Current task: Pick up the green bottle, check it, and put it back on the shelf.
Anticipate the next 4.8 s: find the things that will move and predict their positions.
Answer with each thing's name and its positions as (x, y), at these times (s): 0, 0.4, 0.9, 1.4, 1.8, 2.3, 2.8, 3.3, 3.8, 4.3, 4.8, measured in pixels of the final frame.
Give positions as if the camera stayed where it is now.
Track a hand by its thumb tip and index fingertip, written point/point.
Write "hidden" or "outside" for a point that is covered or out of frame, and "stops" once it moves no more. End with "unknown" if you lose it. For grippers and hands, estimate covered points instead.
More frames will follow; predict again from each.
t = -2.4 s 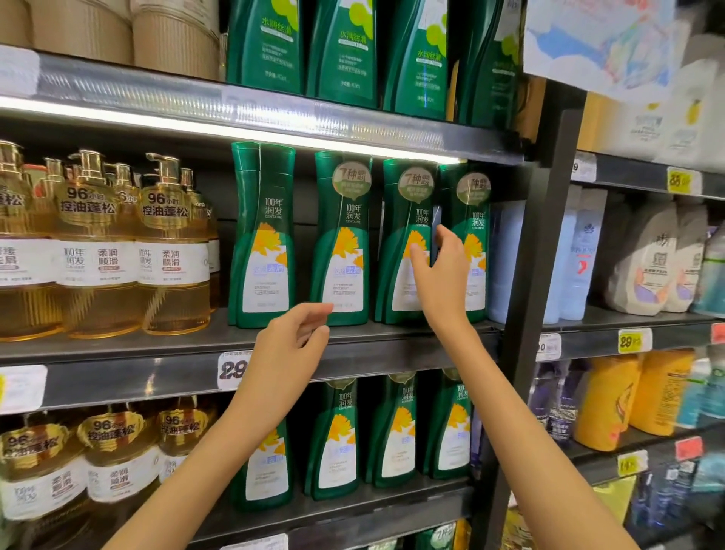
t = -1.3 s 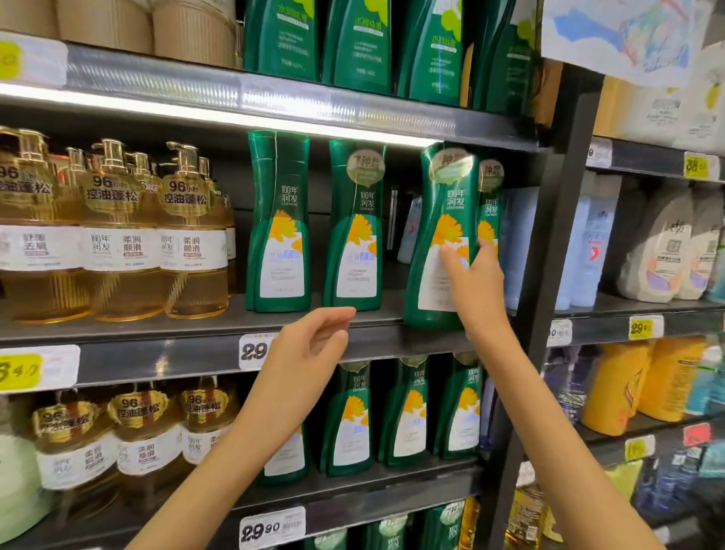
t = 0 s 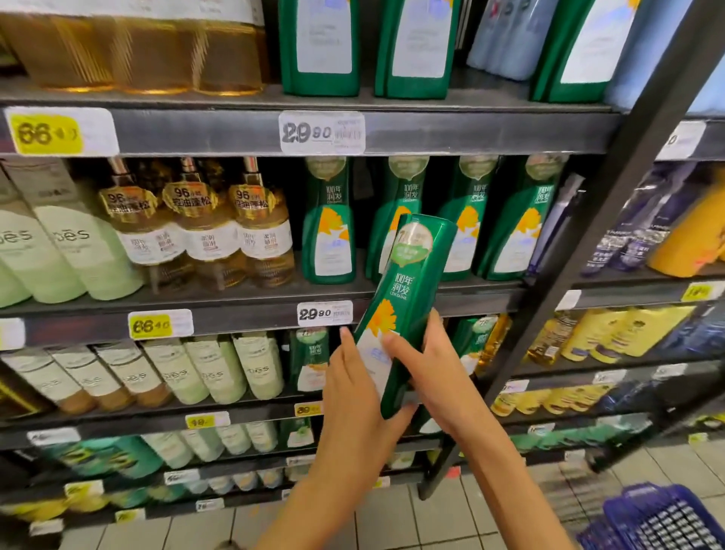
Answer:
green shampoo bottle with yellow flower label: (399, 312) (406, 356) (396, 335) (384, 361) (370, 360) (389, 403) (430, 362) (523, 63) outside outside outside
left hand: (418, 395)/(346, 318) (385, 418)/(402, 386) (414, 412)/(387, 346) (378, 392)/(383, 370) (367, 400)/(364, 358) (390, 414)/(391, 402) (426, 411)/(421, 372) (507, 141)/(511, 117) (542, 43)/(517, 23) (515, 66)/(510, 14) (506, 63)/(481, 41)
right hand: (378, 333)/(388, 307) (421, 316)/(386, 315) (400, 321)/(398, 318) (387, 347)/(377, 337) (363, 391)/(367, 335) (400, 398)/(380, 414) (435, 390)/(419, 358) (530, 144)/(507, 132) (543, 8)/(543, 17) (528, 40)/outside (572, 84)/(571, 53)

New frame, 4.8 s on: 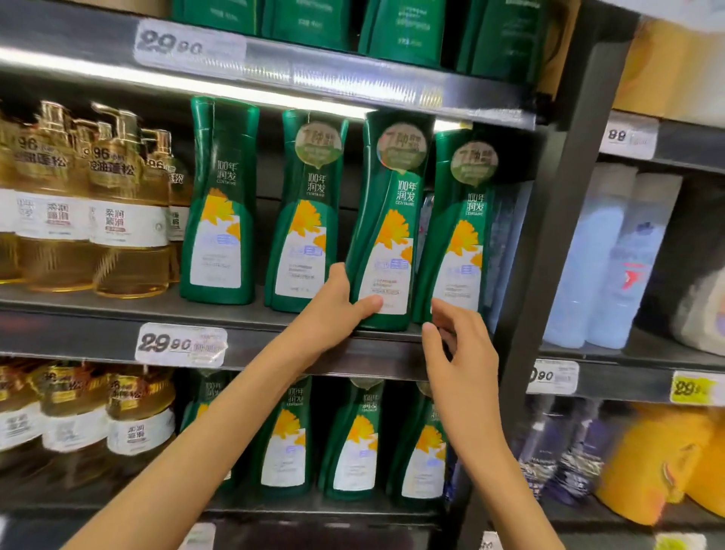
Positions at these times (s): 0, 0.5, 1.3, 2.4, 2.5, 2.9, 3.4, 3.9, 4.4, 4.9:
green shampoo bottle with yellow flower label: (459, 229) (459, 229) (459, 229) (459, 229) (459, 229) (459, 229) (457, 231) (453, 229) (465, 273) (414, 512)
left hand: (378, 293)/(362, 271) (381, 288)/(356, 275) (387, 290)/(372, 272) (352, 295)/(338, 263) (349, 294)/(336, 263) (386, 299)/(399, 277) (342, 323)/(365, 304) (316, 340)/(340, 321) (353, 361)/(372, 344) outside/(406, 544)
right hand: (424, 323)/(425, 296) (433, 335)/(441, 300) (412, 245)/(426, 213) (403, 309)/(406, 280) (401, 308)/(404, 279) (443, 278)/(490, 247) (443, 273)/(497, 259) (438, 276)/(475, 260) (451, 306)/(476, 302) outside

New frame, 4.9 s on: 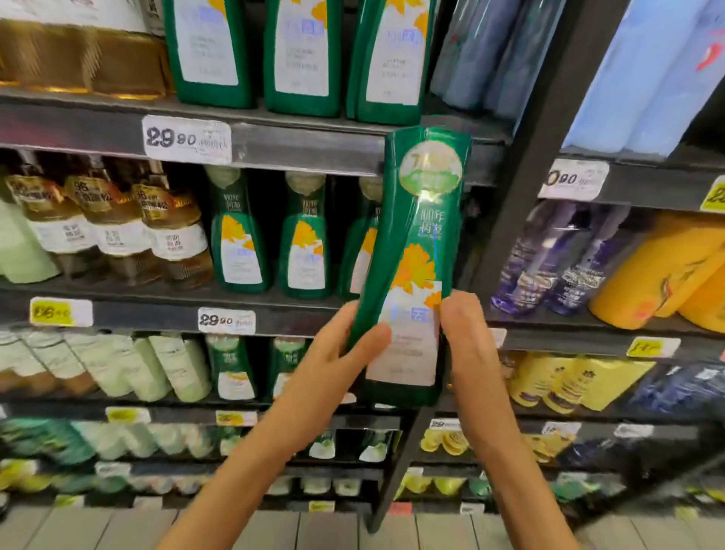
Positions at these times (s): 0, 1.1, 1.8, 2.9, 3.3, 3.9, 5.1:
green shampoo bottle with yellow flower label: (412, 268) (359, 354) (343, 351) (312, 388) (290, 399) (381, 227) outside
left hand: (392, 327)/(405, 299) (350, 411)/(354, 374) (346, 414)/(352, 380) (319, 444)/(314, 400) (286, 405)/(309, 401) (382, 312)/(370, 263) (441, 54)/(437, 4)
right hand: (436, 301)/(415, 306) (361, 317)/(341, 314) (351, 329)/(328, 329) (314, 413)/(311, 387) (286, 375)/(289, 403) (392, 290)/(389, 257) (489, 21)/outside

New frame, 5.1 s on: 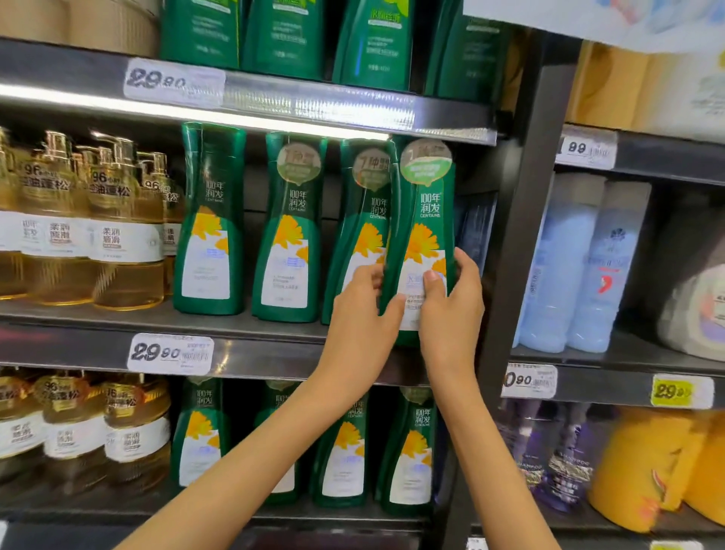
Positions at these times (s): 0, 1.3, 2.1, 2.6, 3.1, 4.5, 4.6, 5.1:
green shampoo bottle with yellow flower label: (420, 240) (426, 240) (426, 241) (427, 281) stops
green shampoo bottle with yellow flower label: (409, 451) (409, 451) (409, 451) (409, 451) (409, 451) (418, 445) (414, 447) (415, 518)
left hand: (397, 291)/(392, 257) (384, 316)/(392, 293) (333, 347)/(359, 336) (363, 498)/(378, 472) (410, 450)/(389, 401) (420, 479)/(387, 435) (416, 483)/(381, 437) outside/(392, 528)
right hand: (432, 269)/(451, 242) (439, 268)/(454, 253) (423, 281)/(459, 268) (437, 478)/(432, 442) (447, 545)/(439, 514) outside/(440, 526) outside/(437, 525) outside/(445, 512)

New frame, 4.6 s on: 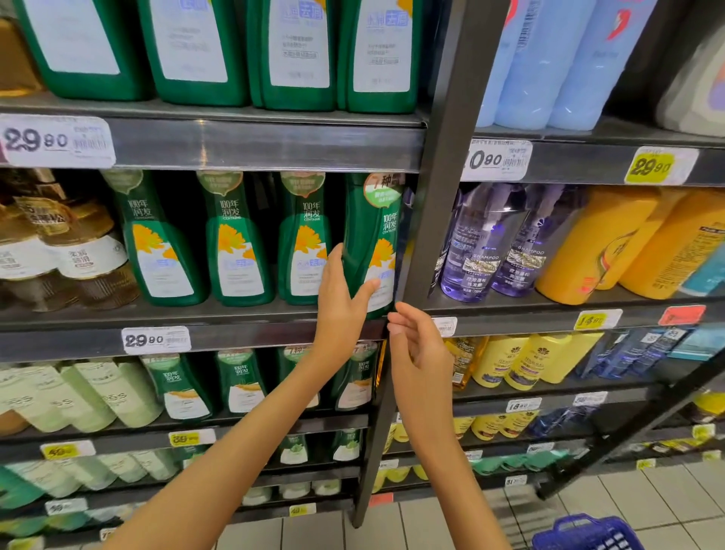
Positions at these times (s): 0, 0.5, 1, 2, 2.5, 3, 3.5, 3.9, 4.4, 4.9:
green shampoo bottle with yellow flower label: (373, 243) (368, 292) (302, 345) (262, 352) (240, 372) (227, 405) (201, 453) (181, 475) (307, 344) (350, 273)
left hand: (377, 276)/(344, 242) (367, 336)/(351, 307) (301, 383)/(295, 347) (292, 450)/(224, 373) (251, 441)/(273, 427) (235, 458)/(227, 420) (217, 498)/(212, 457) (174, 502)/(203, 474) (307, 404)/(288, 372) (338, 310)/(340, 286)
right hand: (393, 324)/(391, 301) (388, 318)/(401, 292) (300, 326)/(295, 314) (259, 344)/(256, 325) (244, 353)/(238, 339) (230, 442)/(232, 381) (208, 465)/(204, 425) (186, 466)/(180, 460) (315, 386)/(308, 362) (355, 297)/(351, 278)

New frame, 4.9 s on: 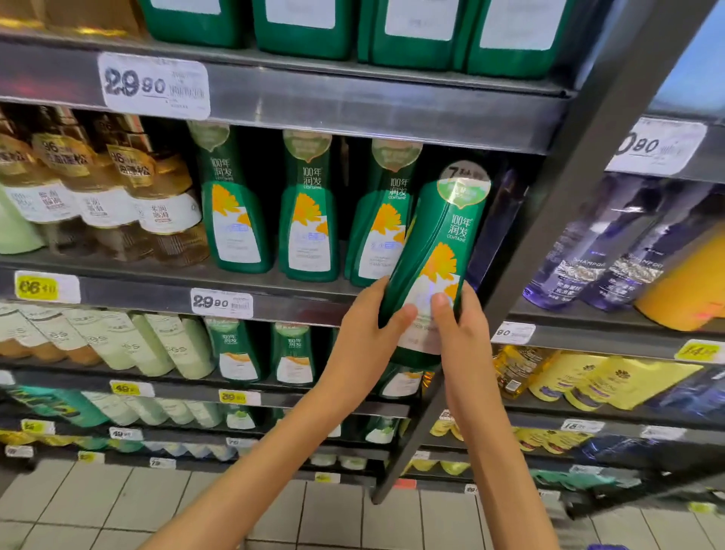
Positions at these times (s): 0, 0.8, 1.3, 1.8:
green shampoo bottle with yellow flower label: (437, 264) (442, 235) (438, 241) (452, 239)
left hand: (415, 303)/(420, 276) (399, 288)/(404, 251) (412, 291)/(412, 262) (417, 289)/(411, 257)
right hand: (435, 290)/(431, 268) (450, 262)/(474, 237) (448, 265)/(467, 241) (437, 285)/(479, 256)

